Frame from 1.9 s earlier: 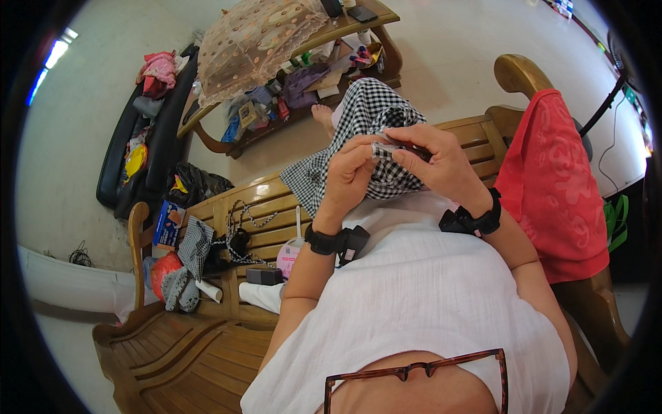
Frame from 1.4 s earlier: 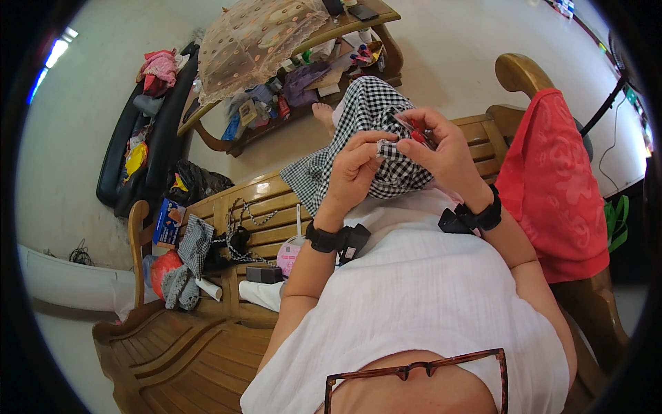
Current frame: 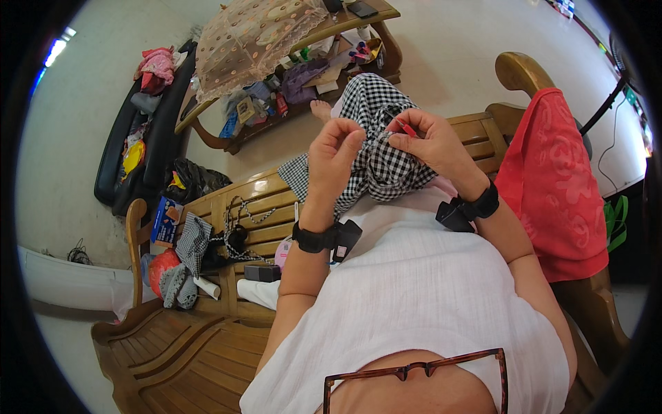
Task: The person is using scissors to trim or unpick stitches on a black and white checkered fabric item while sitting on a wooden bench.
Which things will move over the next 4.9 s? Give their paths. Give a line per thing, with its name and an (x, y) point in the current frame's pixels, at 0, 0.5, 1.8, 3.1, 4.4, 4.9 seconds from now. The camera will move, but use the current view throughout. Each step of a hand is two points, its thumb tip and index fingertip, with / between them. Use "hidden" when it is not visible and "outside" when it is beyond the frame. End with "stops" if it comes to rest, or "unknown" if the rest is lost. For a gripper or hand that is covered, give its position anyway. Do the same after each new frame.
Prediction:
red-handled thread snips: (408, 129) (405, 130) (414, 127) (418, 122) stops
left hand: (361, 133)/(360, 132) (373, 132)/(373, 133) (378, 134)/(377, 136) (349, 125)/(352, 127) (365, 133)/(358, 128) (364, 129)/(362, 130)
right hand: (390, 141)/(391, 134) (389, 143)/(390, 135) (396, 136)/(399, 136) (399, 130)/(400, 132) (399, 134)/(404, 135) (404, 127)/(407, 132)

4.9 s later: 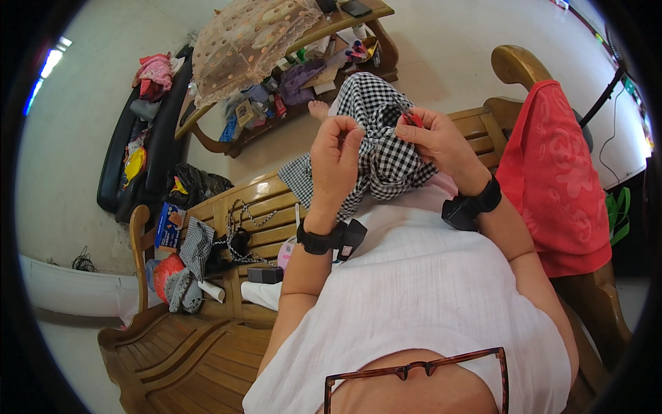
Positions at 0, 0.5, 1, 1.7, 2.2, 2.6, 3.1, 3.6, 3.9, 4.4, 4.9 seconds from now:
black and white checkered garment: (374, 143) (375, 144) (368, 145) (377, 145) (377, 144) (373, 147) (378, 140) (376, 139) (374, 135) (380, 134) (393, 126)
red-handled thread snips: (412, 119) (409, 119) (413, 114) (412, 116) (407, 120) (421, 108) (411, 110) (421, 101) (426, 121) (431, 131) (418, 81)
left hand: (360, 131)/(358, 131) (359, 130)/(361, 130) (338, 123)/(341, 124) (369, 135)/(369, 135) (361, 137)/(363, 138) (325, 135)/(330, 134) (367, 123)/(363, 123) (315, 46)/(315, 46) (315, 28)/(314, 29) (314, 27)/(313, 27) (381, 105)/(381, 103)
right hand: (398, 127)/(402, 131) (395, 129)/(398, 133) (399, 125)/(402, 130) (398, 126)/(401, 131) (395, 130)/(398, 135) (409, 117)/(410, 123) (396, 117)/(399, 122) (412, 107)/(415, 111) (414, 126)/(418, 128) (417, 133)/(421, 135) (405, 85)/(408, 90)

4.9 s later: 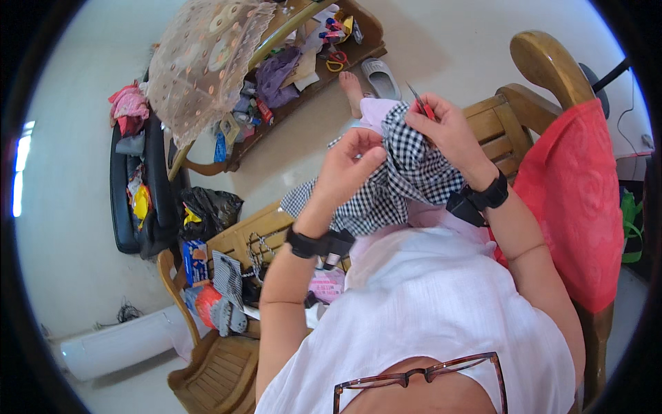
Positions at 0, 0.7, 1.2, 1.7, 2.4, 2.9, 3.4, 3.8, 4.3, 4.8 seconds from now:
black and white checkered garment: (398, 178) (382, 211) (382, 274) (401, 233) (412, 228) (409, 235) stops
red-handled thread snips: (423, 107) (340, 158) (505, 143) (460, 158) (442, 147) (455, 153) (446, 248) (436, 222) (439, 217) (440, 216)
left hand: (380, 150)/(379, 141) (403, 215)/(394, 207) (268, 271)/(282, 277) (349, 193)/(345, 180) (399, 202)/(404, 195) (400, 207)/(407, 197) (389, 199)/(393, 182) (388, 204)/(395, 189) stops
right hand: (407, 118)/(411, 119) (323, 187)/(320, 149) (474, 165)/(472, 134) (437, 168)/(437, 163) (421, 162)/(419, 156) (430, 169)/(425, 151) (440, 249)/(448, 236) (433, 229)/(435, 214) (437, 223)/(439, 207) (438, 221)/(439, 207)

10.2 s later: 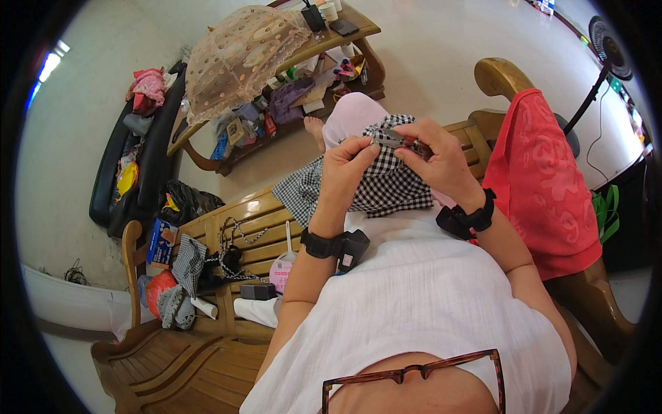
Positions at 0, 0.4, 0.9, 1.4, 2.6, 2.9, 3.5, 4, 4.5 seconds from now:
red-handled thread snips: (404, 143) (400, 142) (406, 138) (403, 141) (396, 143) (402, 130) (400, 141) stops
right hand: (402, 154)/(403, 134) (397, 154)/(397, 132) (401, 152)/(398, 131) (399, 154)/(398, 132) (394, 152)/(392, 131) (396, 143)/(396, 119) (396, 152)/(397, 131) stops

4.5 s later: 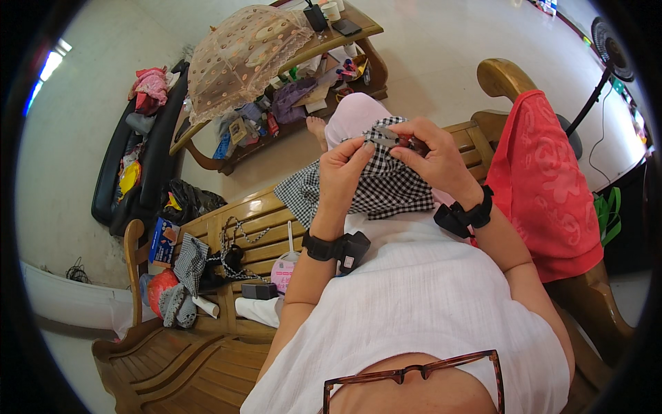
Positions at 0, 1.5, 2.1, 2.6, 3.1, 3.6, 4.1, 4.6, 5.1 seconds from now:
left hand: (369, 148)/(373, 138) (388, 157)/(389, 151) (368, 150)/(370, 140) (378, 154)/(379, 147) (368, 148)/(370, 140) (369, 151)/(372, 144) (369, 144)/(367, 131) (355, 139)/(354, 138) (367, 144)/(365, 142)
right hand: (399, 155)/(396, 133) (386, 147)/(386, 127) (395, 155)/(393, 133) (385, 148)/(385, 127) (395, 154)/(394, 135) (382, 140)/(376, 121) (380, 144)/(378, 132) (384, 150)/(385, 145) (385, 153)/(386, 144)

